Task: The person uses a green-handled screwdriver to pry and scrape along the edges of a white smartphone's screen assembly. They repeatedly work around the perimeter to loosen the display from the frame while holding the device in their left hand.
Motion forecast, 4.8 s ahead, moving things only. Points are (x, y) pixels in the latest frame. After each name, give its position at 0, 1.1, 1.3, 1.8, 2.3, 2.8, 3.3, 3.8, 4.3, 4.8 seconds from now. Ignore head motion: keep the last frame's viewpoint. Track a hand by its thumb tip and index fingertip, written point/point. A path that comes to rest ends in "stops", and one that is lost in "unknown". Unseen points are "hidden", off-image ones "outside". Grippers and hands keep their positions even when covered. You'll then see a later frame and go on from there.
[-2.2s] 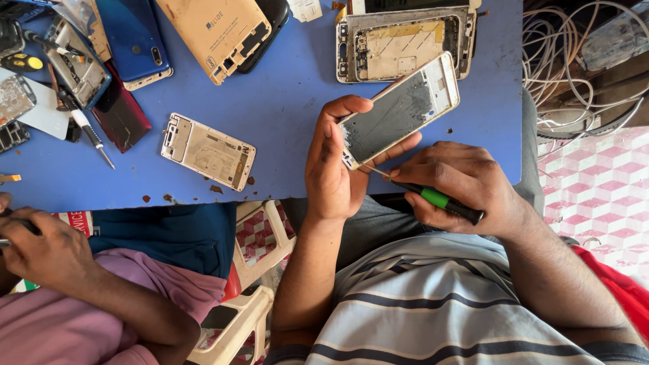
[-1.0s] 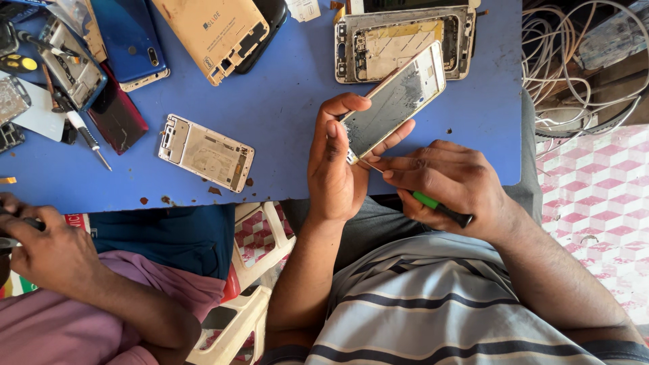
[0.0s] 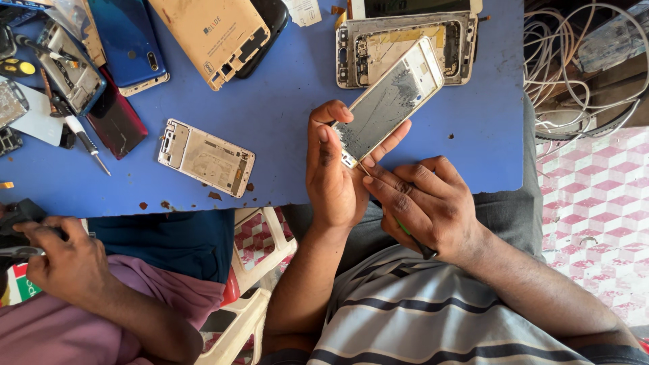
green-handled screwdriver: (402, 223) (417, 219) (417, 218) (408, 220) (399, 224) (392, 225) (388, 223) (413, 218) (417, 213) (399, 224)
left hand: (316, 128)/(347, 119) (311, 132)/(343, 126) (313, 134)/(346, 128) (317, 134)/(346, 128) (312, 134)/(340, 129) (308, 137)/(333, 131) (310, 145)/(333, 134) (310, 142)/(335, 134) (323, 150)/(357, 129) (323, 151)/(352, 132)
right hand: (388, 204)/(371, 174) (400, 206)/(384, 181) (401, 205)/(383, 179) (391, 205)/(374, 171) (387, 201)/(370, 174) (378, 209)/(367, 174) (376, 203)/(367, 170) (392, 202)/(388, 177) (396, 200)/(385, 177) (381, 206)/(373, 167)

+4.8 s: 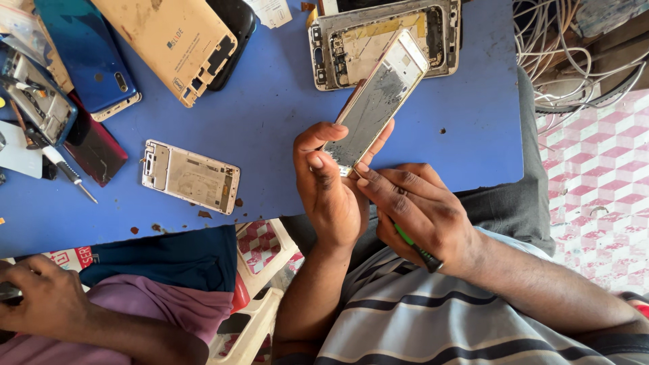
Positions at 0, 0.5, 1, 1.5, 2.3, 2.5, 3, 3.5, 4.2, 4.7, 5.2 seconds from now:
white smartphone screen assembly: (375, 103) (368, 102) (361, 101) (358, 100) (358, 97) (363, 96) (364, 100) (351, 116) (301, 83) (317, 131) (333, 119)
green-handled screwdriver: (400, 229) (392, 235) (388, 235) (388, 234) (387, 231) (404, 225) (481, 190) (455, 145) (456, 161) (467, 135) (455, 186)
left hand: (310, 161)/(340, 136) (307, 161)/(333, 134) (304, 162)/(328, 136) (300, 162)/(321, 132) (300, 158)/(322, 126) (294, 147)/(315, 110) (303, 144)/(327, 97) (337, 160)/(331, 104) (328, 77)/(298, 36) (292, 179)/(320, 86) (297, 153)/(348, 91)
right hand: (380, 209)/(366, 173) (375, 207)/(364, 178) (370, 205)/(361, 178) (370, 205)/(361, 174) (371, 208)/(361, 169) (384, 209)/(373, 165) (449, 189)/(442, 137) (441, 141)/(417, 111) (435, 197)/(448, 127) (461, 156)/(478, 86) (429, 182)/(408, 162)

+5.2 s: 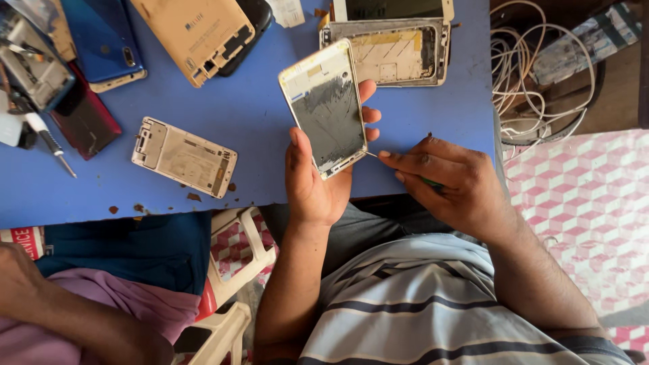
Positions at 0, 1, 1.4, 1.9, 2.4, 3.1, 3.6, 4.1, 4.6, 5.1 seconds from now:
white smartphone screen assembly: (324, 108) (356, 78) (347, 77) (297, 120) (313, 107) (317, 109) (304, 106) (333, 105) (348, 81) (287, 117)
green-handled screwdriver: (426, 180) (430, 168) (435, 167) (422, 172) (409, 176) (407, 173) (412, 175) hidden hidden hidden
left hand: (290, 132)/(339, 88) (333, 127)/(367, 97) (317, 126)/(361, 103) (276, 148)/(325, 108) (282, 139)/(342, 109) (290, 140)/(348, 112) (272, 140)/(322, 101) (318, 141)/(348, 153) (323, 119)/(372, 118) (274, 145)/(318, 112)
right hand: (403, 177)/(387, 155) (409, 161)/(396, 145) (408, 157)/(397, 142) (392, 178)/(382, 156) (392, 172)/(379, 152) (393, 168)/(378, 142) (403, 172)/(382, 145) (408, 160)/(387, 140) (413, 151)/(400, 143) (396, 182)/(377, 152)

